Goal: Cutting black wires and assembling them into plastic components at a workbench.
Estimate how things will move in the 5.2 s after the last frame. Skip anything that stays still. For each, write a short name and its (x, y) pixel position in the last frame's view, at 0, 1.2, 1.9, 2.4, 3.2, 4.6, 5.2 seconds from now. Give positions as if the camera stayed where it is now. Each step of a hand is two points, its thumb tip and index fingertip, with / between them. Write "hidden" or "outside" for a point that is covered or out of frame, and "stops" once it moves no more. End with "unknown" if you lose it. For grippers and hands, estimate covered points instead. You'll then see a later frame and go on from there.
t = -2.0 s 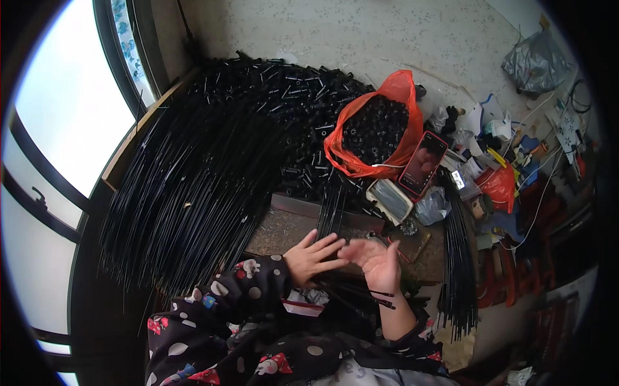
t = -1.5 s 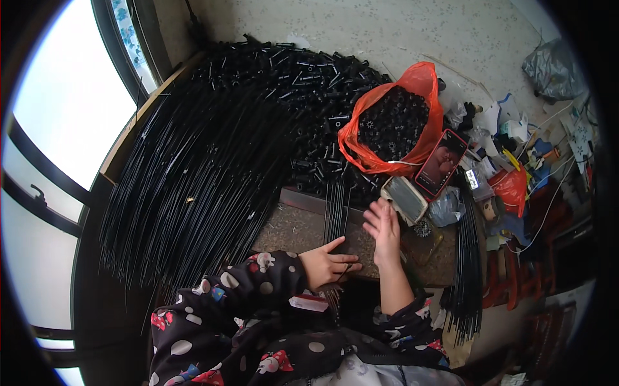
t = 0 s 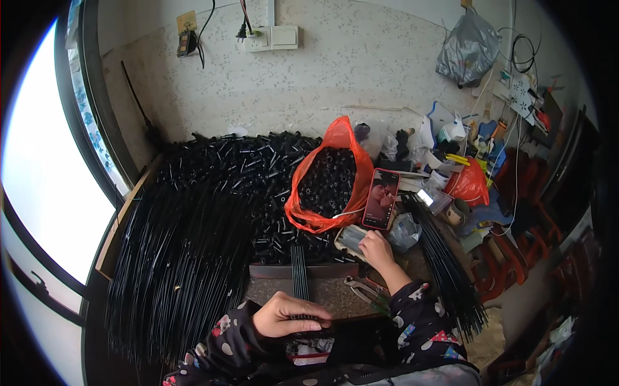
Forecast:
bundle of black umbrella ribs: (302, 294) (293, 293) (291, 298) (293, 298) (301, 308) stops
thin metal tie wire: hidden (332, 299) (325, 308) (309, 317) (308, 362) (307, 383) (308, 380)
left hand: (318, 327)/(328, 317) (324, 312)/(327, 300) (328, 323)/(332, 306) (331, 322)/(331, 308) (298, 347)/(308, 309) (302, 342)/(309, 309) unknown
right hand: (360, 248)/(361, 244) (354, 305)/(345, 300) (348, 308)/(336, 305) (323, 314)/(308, 305) (360, 247)/(360, 245) (323, 265)/(318, 263) (320, 262)/(317, 261)

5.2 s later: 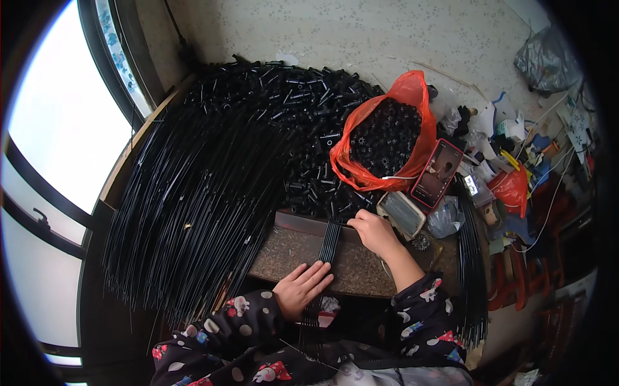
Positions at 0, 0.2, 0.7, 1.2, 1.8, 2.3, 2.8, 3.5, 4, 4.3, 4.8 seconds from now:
thin metal tie wire: (310, 354) (311, 353) (307, 359) (303, 364) (305, 369) (308, 370) (308, 370) (307, 369) (307, 370) stops

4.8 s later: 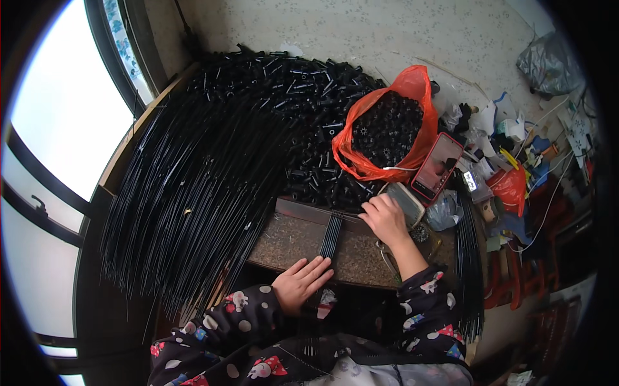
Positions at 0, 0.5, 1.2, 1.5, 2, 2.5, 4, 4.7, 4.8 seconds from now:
bundle of black umbrella ribs: (323, 267) (324, 267) (422, 365) (320, 270) (449, 283) (346, 311) (335, 316) (337, 308) (337, 307)
thin metal tie wire: (338, 216) (338, 216) hidden hidden hidden hidden (342, 277) (343, 274) (343, 271)
left hand: (310, 301)/(331, 270) (321, 310)/(332, 270) (342, 330)/(358, 311) (327, 247)/(334, 263) (365, 365)/(384, 331) (359, 340)/(376, 329) (314, 233)/(316, 221) (306, 182)/(308, 176) (312, 172)/(311, 165)
right hand: (367, 212)/(366, 208) (342, 245)/(339, 207) unknown

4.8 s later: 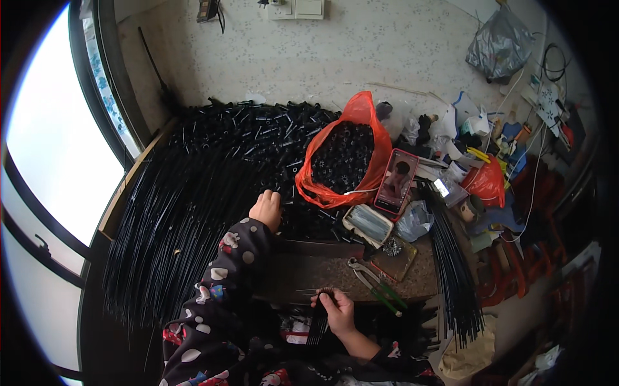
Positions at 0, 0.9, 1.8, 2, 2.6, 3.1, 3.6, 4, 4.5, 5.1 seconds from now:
bundle of black umbrella ribs: (317, 323) (309, 338) (309, 344) (306, 342) (307, 342) (301, 344) (297, 348) (301, 343) (301, 350) (301, 352)
thin metal tie wire: (317, 289) (315, 301) (318, 301) (313, 302) (316, 300) (306, 300) (303, 308) (308, 304) stops
black plastic runner tube: hidden (261, 267) (281, 307) (283, 307) (292, 307) (287, 306) (272, 308) (289, 289) (297, 293) (298, 289)
left hand: (281, 206)/(279, 200) (281, 269)/(282, 267) (303, 311)/(306, 296) (305, 311)/(304, 294) (308, 305)/(307, 293) (296, 303)/(296, 295) (287, 318)/(289, 314) (305, 290)/(318, 272) (295, 296)/(301, 283) (302, 298)/(303, 287)
right hand: (323, 295)/(319, 292) (318, 305)/(315, 303) (314, 307)/(318, 302) (313, 307)/(316, 303) (316, 304)/(317, 305) (307, 305)/(299, 302) (300, 320)/(285, 317) (303, 313)/(301, 312) (304, 315)/(303, 316) (304, 314)/(300, 311)

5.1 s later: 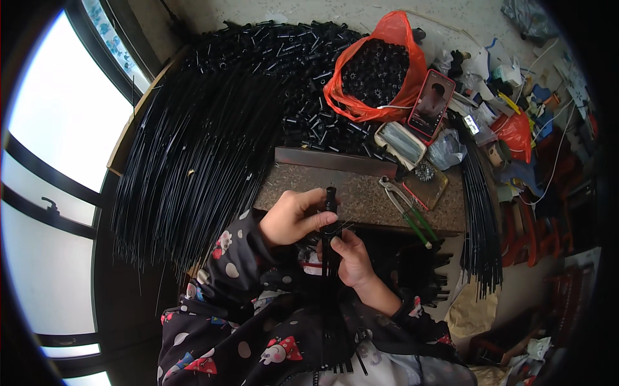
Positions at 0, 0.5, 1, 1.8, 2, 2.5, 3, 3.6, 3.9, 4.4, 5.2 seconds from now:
bundle of black umbrella ribs: (329, 285) (331, 283) (329, 285) (341, 284) (336, 289) (336, 264) (332, 264) (328, 258) (320, 263) (316, 258) (318, 250)
thin metal tie wire: (339, 227) (339, 230) (341, 235) (354, 251) (348, 261) (363, 235) (355, 232) (350, 240) (344, 241) (336, 238) (332, 233)
black plastic runner tube: (331, 207) (327, 217) (342, 220) (347, 248) (337, 267) (357, 214) (355, 210) (339, 216) (334, 223) (325, 217) (320, 211)
left hand: (335, 218)/(335, 206) (334, 222)/(326, 222) (338, 250)/(336, 230) (331, 268)/(331, 261) (327, 272)/(328, 265) (350, 251)/(349, 206) (339, 282)/(317, 229) (338, 239)/(335, 223) (330, 248)/(334, 231) (320, 243)/(325, 225) (332, 250)/(330, 218)
right hand: (334, 239)/(329, 236) (334, 245)/(328, 241) (341, 244)/(335, 236) (346, 273)/(332, 264) (343, 279)/(328, 270) (352, 235)/(355, 225) (345, 235)/(347, 229) (335, 247)/(334, 234) (330, 254)/(331, 241) (325, 246)/(327, 239) (319, 241)/(332, 231)

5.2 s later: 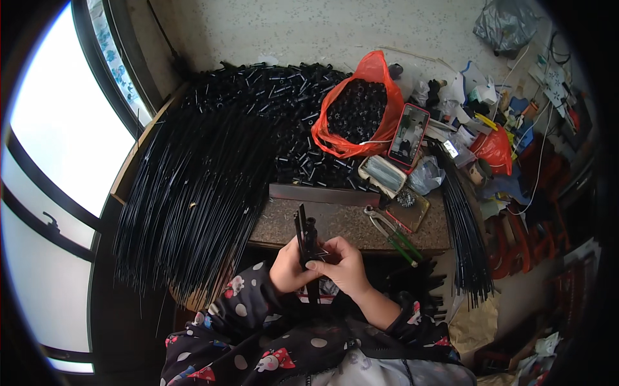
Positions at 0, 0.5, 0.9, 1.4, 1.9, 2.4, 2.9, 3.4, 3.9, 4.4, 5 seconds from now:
bundle of black umbrella ribs: (310, 270) (311, 259) (316, 253) (285, 260) (280, 218) (279, 235) (267, 222) (271, 215) (275, 215) (273, 218) (263, 228)
thin metal tie wire: (322, 255) (323, 255) (330, 257) (308, 273) (300, 224) hidden hidden hidden hidden hidden hidden
black plastic runner tube: (310, 235) (315, 242) (323, 244) (291, 259) (284, 202) (285, 224) (274, 223) (279, 209) (289, 208) (287, 207) (268, 218)
green-handled cutting pliers: (391, 234) (391, 234) (391, 234) (391, 228) (356, 252) (338, 288) (319, 279) (324, 273) (329, 275) (328, 271) (326, 266)
left hand: (323, 270)/(319, 241) (322, 262)/(327, 253) (330, 252)/(328, 242) (325, 271)/(311, 260) (316, 266)/(292, 175) (314, 294)/(309, 199) (300, 283)/(302, 212) (305, 282)/(307, 217) (308, 282)/(301, 207) (310, 259)/(299, 220) (310, 249)/(298, 215)
right hand: (311, 262)/(322, 253) (317, 261)/(331, 240) (335, 258)/(341, 250) (392, 257)/(398, 239) (371, 287)/(380, 282) (365, 309)/(348, 310) (322, 309)/(318, 294) (336, 322)/(324, 304) (337, 310)/(331, 283) (337, 297)/(319, 271) (323, 292)/(327, 283)

